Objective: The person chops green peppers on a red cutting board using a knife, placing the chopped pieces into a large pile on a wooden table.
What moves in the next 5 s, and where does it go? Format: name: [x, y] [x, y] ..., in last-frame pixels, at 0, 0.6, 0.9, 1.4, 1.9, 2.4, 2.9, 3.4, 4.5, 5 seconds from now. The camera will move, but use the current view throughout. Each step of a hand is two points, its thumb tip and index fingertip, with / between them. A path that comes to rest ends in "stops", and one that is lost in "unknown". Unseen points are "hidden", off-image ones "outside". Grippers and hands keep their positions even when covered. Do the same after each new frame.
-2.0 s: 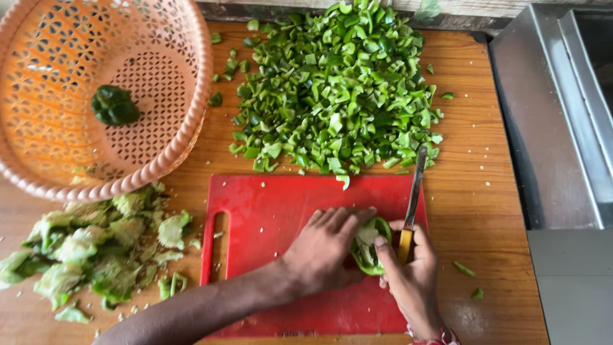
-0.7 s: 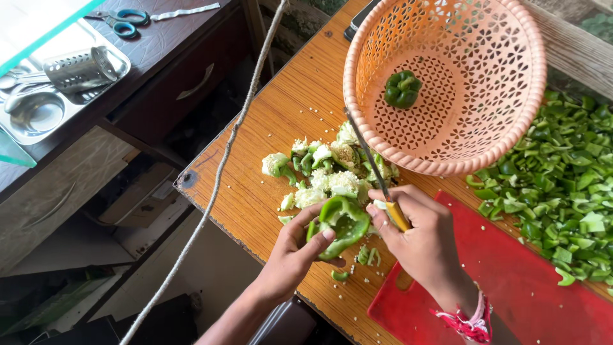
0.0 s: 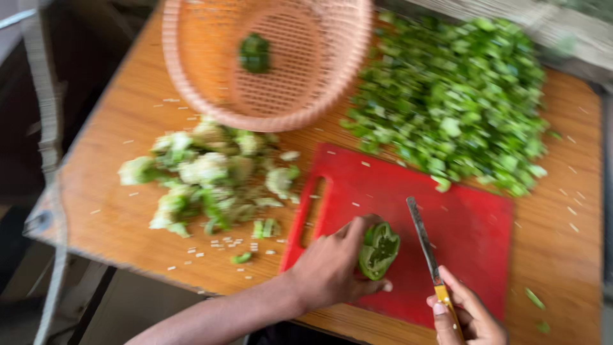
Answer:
yellow-handled knife: [433, 266] [448, 302] [462, 313] [429, 291] [423, 297] [417, 344] [419, 288] [404, 343] [417, 291] [402, 313]
green pepper half: [378, 250] [432, 277] [429, 276] [431, 273] [430, 273] [430, 274] [429, 273] [427, 274] [426, 273] [424, 278]
left hand: [387, 287]/[373, 222] [413, 313]/[434, 241] [417, 311]/[431, 245] [425, 312]/[427, 247] [427, 311]/[428, 250] [423, 310]/[431, 249] [415, 305]/[427, 249] [409, 302]/[421, 243] [400, 260]/[406, 247] [401, 254]/[393, 248]
right hand: [439, 302]/[447, 274] [451, 338]/[460, 307] outside/[476, 328] [424, 334]/[436, 305] [412, 343]/[429, 312] outside [409, 326]/[423, 298] outside [420, 327]/[424, 302] outside/[408, 329]

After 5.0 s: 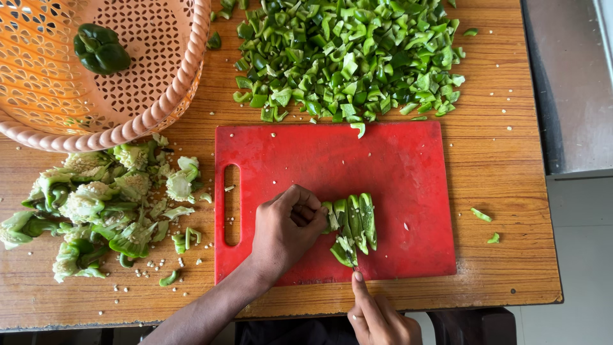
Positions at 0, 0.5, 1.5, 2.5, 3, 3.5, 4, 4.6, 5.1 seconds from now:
yellow-handled knife: [354, 263] [358, 274] [362, 280] [330, 256] [351, 280] [321, 261] [338, 256] [374, 296] [368, 295]
left hand: [324, 210]/[313, 207] [319, 222]/[322, 206] [301, 220]/[302, 204] [298, 238]/[298, 229] [293, 238]/[290, 234] [297, 237]/[290, 236] [305, 233]/[307, 205] [305, 222]/[320, 198] [335, 206]/[340, 186]
right hand: [366, 303]/[360, 276] [371, 311]/[367, 290] [369, 313]/[368, 299] [345, 288]/[336, 269] [360, 310]/[357, 296] [330, 297]/[327, 273] [346, 296]/[343, 269] [383, 318]/[384, 302] [381, 310]/[382, 296]

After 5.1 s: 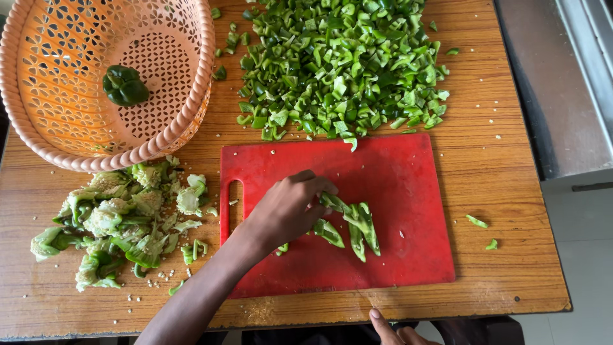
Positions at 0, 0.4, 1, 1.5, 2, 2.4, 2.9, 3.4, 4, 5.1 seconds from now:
yellow-handled knife: [373, 306] [367, 305] [356, 310] [337, 305] [335, 307] [333, 309] [317, 304] [302, 300] [345, 308] [419, 271]
green pepper half: [347, 221] [323, 232] [326, 232] [324, 233] [324, 233] [323, 234] [322, 229] [324, 230] [324, 234] [362, 216]
left hand: [328, 212]/[332, 193] [286, 263]/[286, 239] [280, 291]/[272, 274] [282, 292]/[275, 274] [287, 290]/[278, 272] [282, 288]/[274, 267] [276, 289]/[268, 274] [270, 285]/[266, 267] [274, 275]/[273, 259] [354, 210]/[345, 205]
right hand: [387, 322]/[387, 307] [381, 324]/[378, 312] [371, 337]/[364, 324] outside/[341, 322] [365, 337]/[353, 327] [357, 340]/[341, 324] [336, 330]/[325, 318] [320, 330]/[310, 316] outside/[357, 327] [427, 314]/[427, 290]

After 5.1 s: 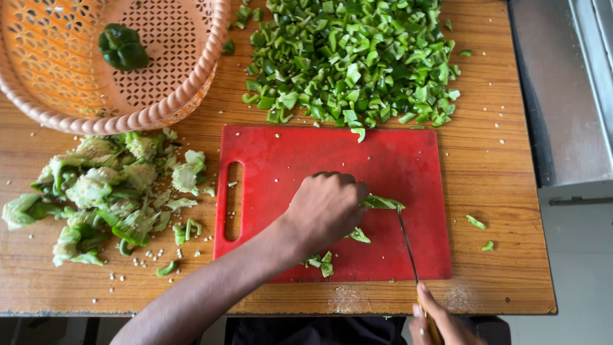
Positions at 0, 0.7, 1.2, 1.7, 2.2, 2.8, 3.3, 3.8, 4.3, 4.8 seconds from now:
yellow-handled knife: [415, 271] [403, 291] [385, 269] [379, 260] [384, 275] [374, 262] [388, 267] [364, 261] [365, 284] [375, 305]
green pepper half: [367, 213] [366, 221] [368, 215] [370, 216] [368, 213] [362, 212] [343, 220] [348, 226] [342, 223] [341, 228]
left hand: [358, 206]/[350, 201] [348, 208]/[346, 210] [355, 209]/[345, 211] [360, 215]/[346, 212] [357, 215]/[354, 208] [352, 210]/[348, 206] [334, 209]/[339, 195] [345, 209]/[341, 205] [333, 225]/[336, 203] [327, 221]/[328, 213]
right hand: [420, 314]/[423, 290] [405, 322]/[408, 310] [391, 306]/[393, 288] [390, 301]/[393, 281] [392, 306]/[390, 293] [382, 301]/[378, 281] [402, 304]/[400, 286] [377, 298]/[372, 276] [381, 320]/[378, 300] [371, 324]/[368, 307]

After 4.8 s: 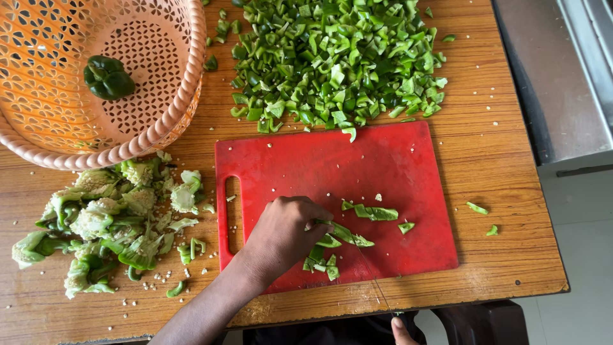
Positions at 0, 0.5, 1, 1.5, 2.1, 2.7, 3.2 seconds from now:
yellow-handled knife: [388, 307] [368, 287] [370, 278] [383, 304] [354, 254] [371, 290] [356, 285]
left hand: [328, 229]/[329, 220] [330, 228]/[329, 221] [329, 227]/[329, 217] [329, 225]/[327, 216] [332, 225]/[323, 220] [336, 251]/[340, 235] [332, 240]/[329, 238]
right hand: [386, 326]/[381, 310] [377, 312]/[372, 295] [388, 312]/[383, 295] [380, 324]/[378, 304] [371, 289]/[364, 264] [385, 324]/[385, 307] [367, 318]/[365, 299]

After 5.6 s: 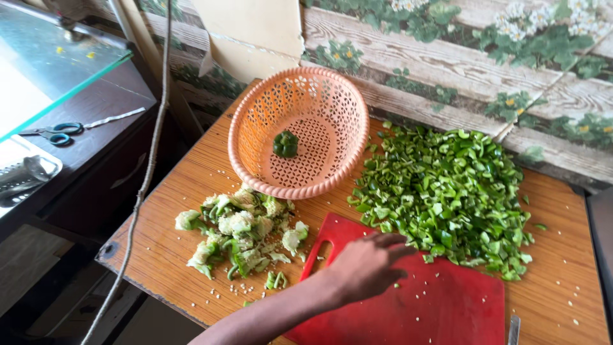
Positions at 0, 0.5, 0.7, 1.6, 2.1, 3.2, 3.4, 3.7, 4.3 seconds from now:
yellow-handled knife: hidden hidden hidden outside outside outside outside [412, 337] outside
whole dark green pepper: [285, 145] [293, 136] [328, 148] [419, 333] [406, 321] [414, 312] [410, 311] [412, 315] [393, 313]
left hand: [399, 276]/[410, 252] [295, 158]/[301, 122] [326, 174]/[337, 132] outside/[411, 313] [417, 308]/[403, 294] [412, 333]/[418, 304] [410, 334]/[416, 307] [407, 337]/[414, 314] [381, 317]/[381, 304]

